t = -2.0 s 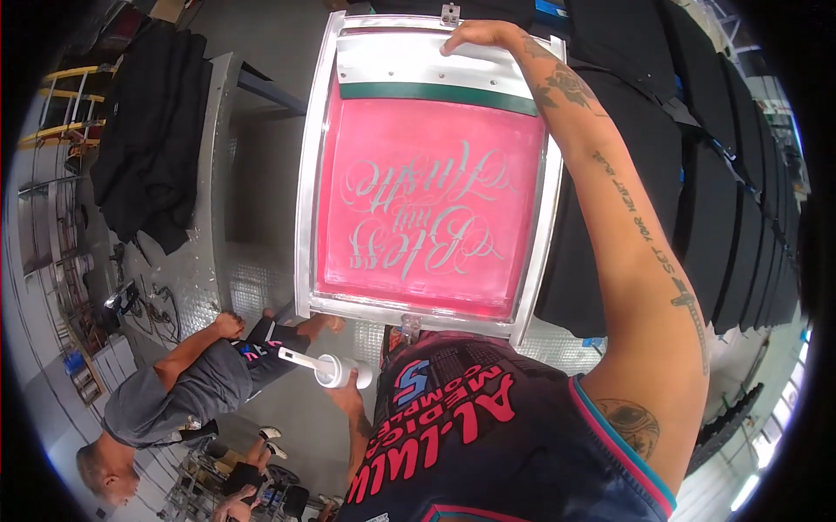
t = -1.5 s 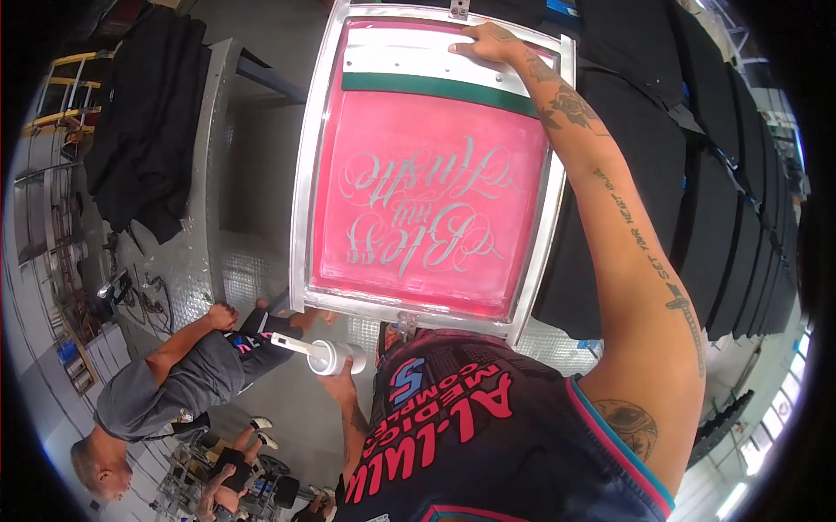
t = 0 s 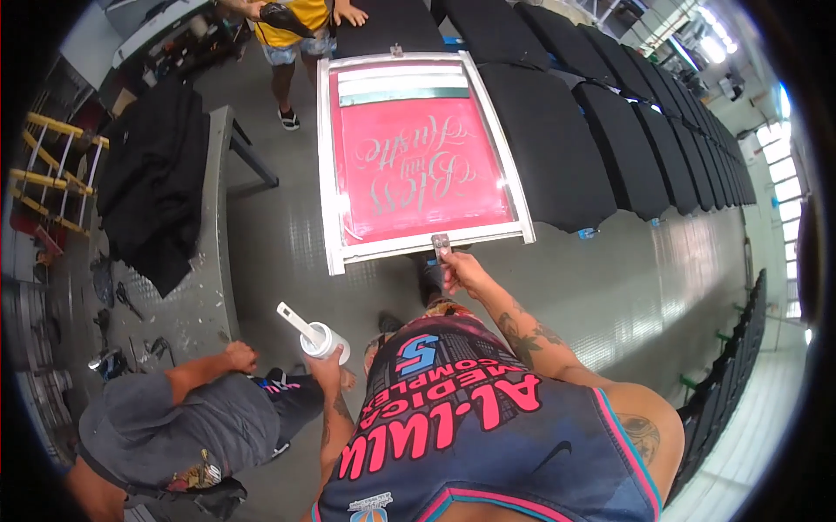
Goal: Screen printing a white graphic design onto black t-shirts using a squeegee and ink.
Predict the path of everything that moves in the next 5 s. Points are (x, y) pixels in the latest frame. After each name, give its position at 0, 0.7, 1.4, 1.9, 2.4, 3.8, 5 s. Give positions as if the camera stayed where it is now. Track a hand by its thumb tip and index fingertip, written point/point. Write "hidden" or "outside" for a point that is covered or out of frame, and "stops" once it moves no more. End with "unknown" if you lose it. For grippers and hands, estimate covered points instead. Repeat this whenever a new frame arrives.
white ink jar: (324, 345) (331, 342) (384, 263) (462, 137) (385, 156) (352, 218) (296, 199)
white ink spatula: (298, 322) (313, 312) (400, 225) (527, 108) (452, 172) (393, 100) (400, 128)
left hand: (341, 346)/(307, 340) (354, 352)/(306, 340) (410, 276)/(354, 237) (444, 151)/(453, 95) (384, 176)/(372, 119) (393, 223)/(321, 220) (330, 217)/(274, 190)
right hand: (443, 249)/(443, 267) (456, 251)/(459, 268) (488, 208)/(476, 187) (563, 124)/(548, 106) (512, 180)/(509, 198) (422, 95)/(420, 92) (423, 158)/(428, 150)

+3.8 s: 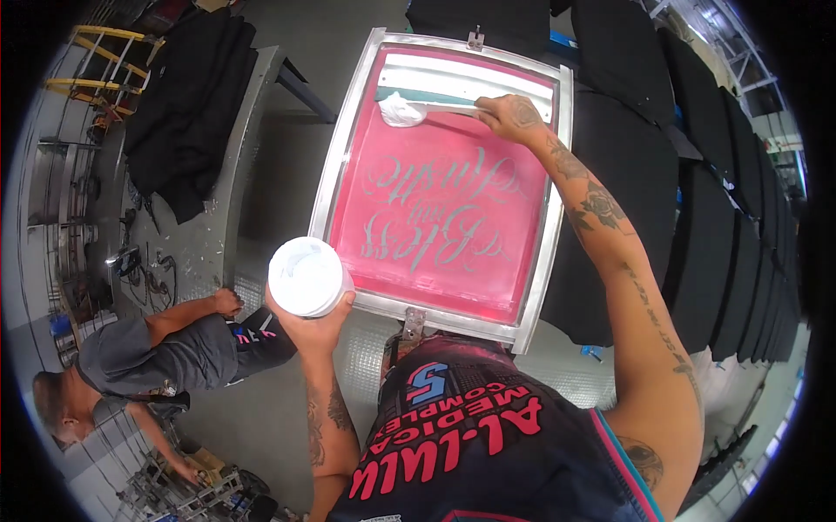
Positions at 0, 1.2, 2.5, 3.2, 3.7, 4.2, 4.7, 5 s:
white ink jar: (308, 278) (268, 228) (319, 175) (366, 200) (376, 209) (391, 160) (384, 157) (355, 185)
white ink spatula: (441, 108) (437, 148) (379, 260) (385, 274) (419, 249) (454, 232) (552, 157) (537, 136)
left hand: (350, 296)/(278, 271) (295, 260)/(251, 209) (323, 197)/(300, 138) (355, 211)/(357, 170) (367, 208)/(368, 176) (396, 186)/(380, 127) (417, 196)/(357, 140) (388, 216)/(324, 171)
right hand: (480, 114)/(482, 107) (450, 196)/(459, 189) (446, 363)/(471, 335) (405, 316)/(419, 330) (435, 291)/(450, 277) (510, 271)/(492, 289) (612, 194)/(605, 203) (579, 155)/(583, 147)

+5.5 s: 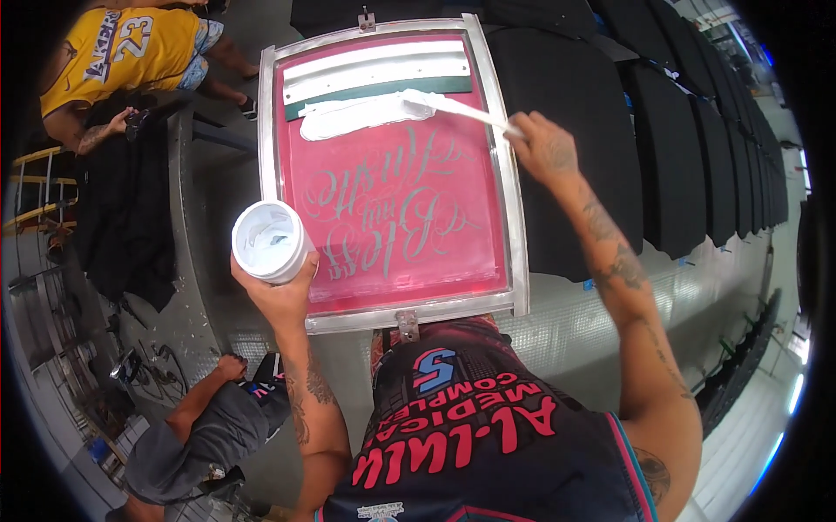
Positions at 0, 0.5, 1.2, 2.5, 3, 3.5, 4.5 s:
white ink jar: (270, 243) (251, 246) (231, 262) (353, 177) (388, 184) (297, 183) (237, 277)
white ink spatula: (464, 111) (438, 144) (330, 162) (423, 160) (474, 239) (428, 210) (332, 112)
left hand: (315, 254)/(240, 241) (292, 268)/(226, 237) (265, 285)/(206, 249) (329, 216)/(356, 126) (369, 189)/(409, 148) (325, 204)/(249, 163) (279, 283)/(209, 277)
right hand: (508, 134)/(516, 127) (460, 186)/(470, 177) (343, 207)/(357, 196) (488, 198)/(482, 173) (511, 235)/(502, 255) (529, 221)/(514, 252) (377, 110)/(385, 102)

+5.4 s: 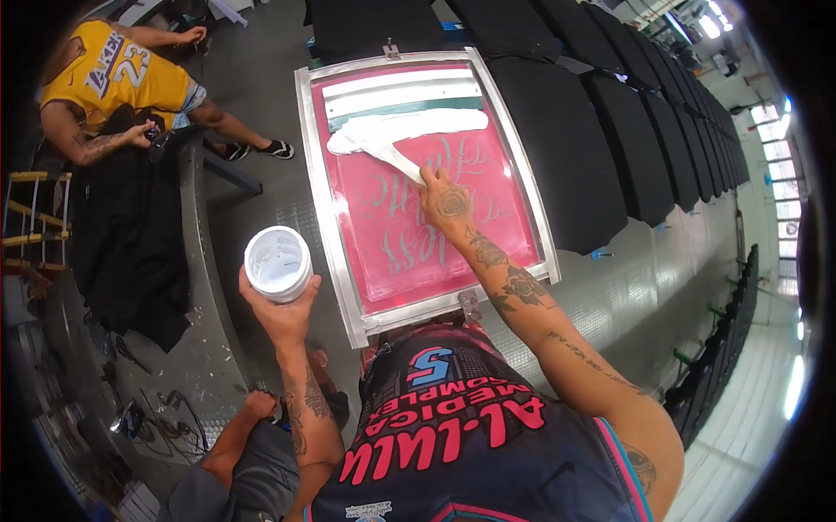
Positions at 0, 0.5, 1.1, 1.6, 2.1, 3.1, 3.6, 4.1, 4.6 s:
white ink jar: (278, 264) (265, 282) (279, 270) (290, 262) (331, 241) (478, 185) (448, 182) (422, 205) (355, 258)
white ink spatula: (389, 155) (483, 155) (383, 171) (501, 149) (404, 160) (594, 181) (620, 186) (525, 127) (473, 140)
left hand: (318, 279)/(249, 261) (301, 297)/(237, 279) (313, 288)/(250, 262) (325, 281)/(259, 255) (359, 265)/(288, 237) (435, 207)/(453, 166) (430, 215)/(403, 165) (423, 231)/(367, 201) (376, 273)/(308, 259)
right hand: (422, 187)/(426, 177) (483, 183)/(493, 177) (393, 211)/(403, 202) (499, 181)/(508, 176) (406, 204)/(417, 193) (537, 225)/(537, 216) (565, 209)/(561, 232) (520, 166)/(518, 160) (483, 173)/(488, 168)

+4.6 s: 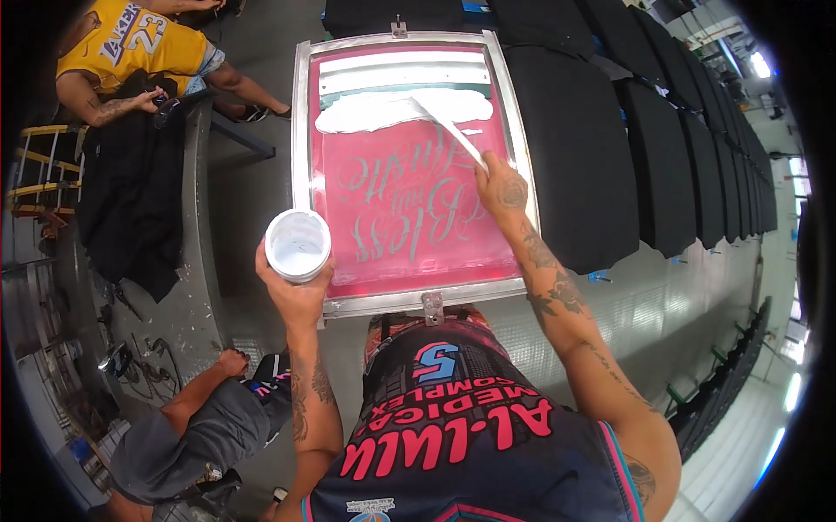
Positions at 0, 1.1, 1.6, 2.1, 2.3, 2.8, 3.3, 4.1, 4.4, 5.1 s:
metal squeegee with green blade: (404, 74) (404, 74) (404, 74) (404, 74) (404, 74) (394, 73) (396, 80) (401, 74) (434, 67) (434, 65)
white ink jar: (298, 247) (237, 233) (164, 284) (176, 300) (170, 318) (172, 306) (172, 306) (166, 320) (166, 305) (163, 367)
white ink spatula: (451, 132) (210, 272) (156, 248) (147, 303) (138, 311) (137, 299) (137, 299) (138, 304) (146, 289) (135, 365)
left hand: (334, 260)/(266, 239) (295, 240)/(239, 198) (201, 273)/(166, 280) (185, 288)/(178, 312) (181, 307)/(179, 318) (411, 340)/(420, 342) (429, 318)/(440, 323) (188, 307)/(180, 330) (182, 287)/(174, 316) (166, 346)/(177, 369)
right hand: (476, 167)/(484, 162) (400, 247)/(393, 217) (285, 227)/(277, 188) (471, 200)/(473, 190) (453, 142)/(454, 136) (414, 53)/(413, 43) (421, 66)/(418, 46) (434, 56)/(440, 43) (466, 54)/(470, 40) (458, 54)/(463, 35)

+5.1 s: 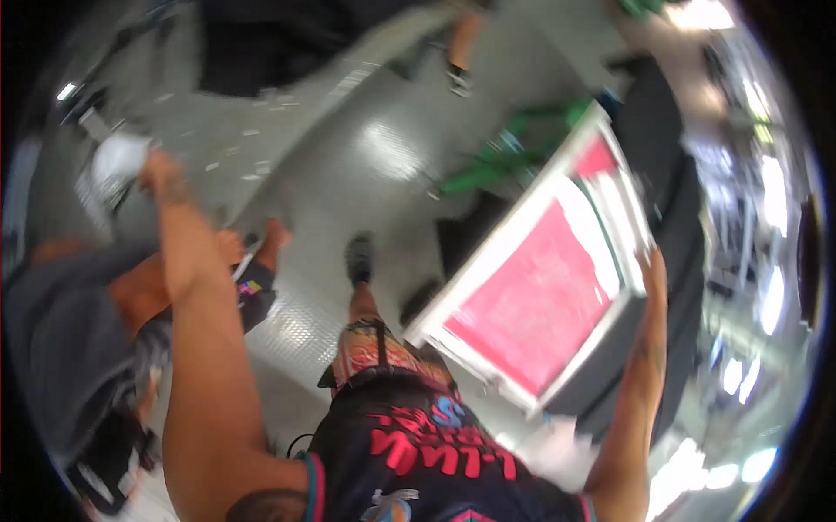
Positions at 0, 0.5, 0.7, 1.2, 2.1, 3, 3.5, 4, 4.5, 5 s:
metal squeegee with green blade: (617, 228) (607, 227) (607, 225) (602, 219) (541, 348) (607, 304) (574, 278) (574, 355) (599, 300) (594, 263)
pink printing screen with aluminium frame: (533, 281) (533, 281) (541, 279) (536, 281) (544, 268) (539, 276) (534, 267) (545, 259) (542, 259) (563, 272)
left hand: (147, 137)/(132, 172) (450, 388)/(443, 393) (460, 376)/(455, 384) (465, 376)/(461, 381) (480, 379)/(465, 383) (464, 381)/(454, 381) (461, 380)/(452, 377) (470, 366)/(457, 361) (459, 364)/(447, 368) (535, 273)/(554, 249)
right hand: (633, 243)/(643, 233) (611, 258)/(622, 245) (610, 248)/(616, 229) (607, 239)/(608, 217) (543, 347)/(545, 332) (605, 310)/(609, 291) (566, 283)/(572, 270) (561, 357)/(568, 342) (590, 306)/(594, 292) (584, 269)/(588, 256)

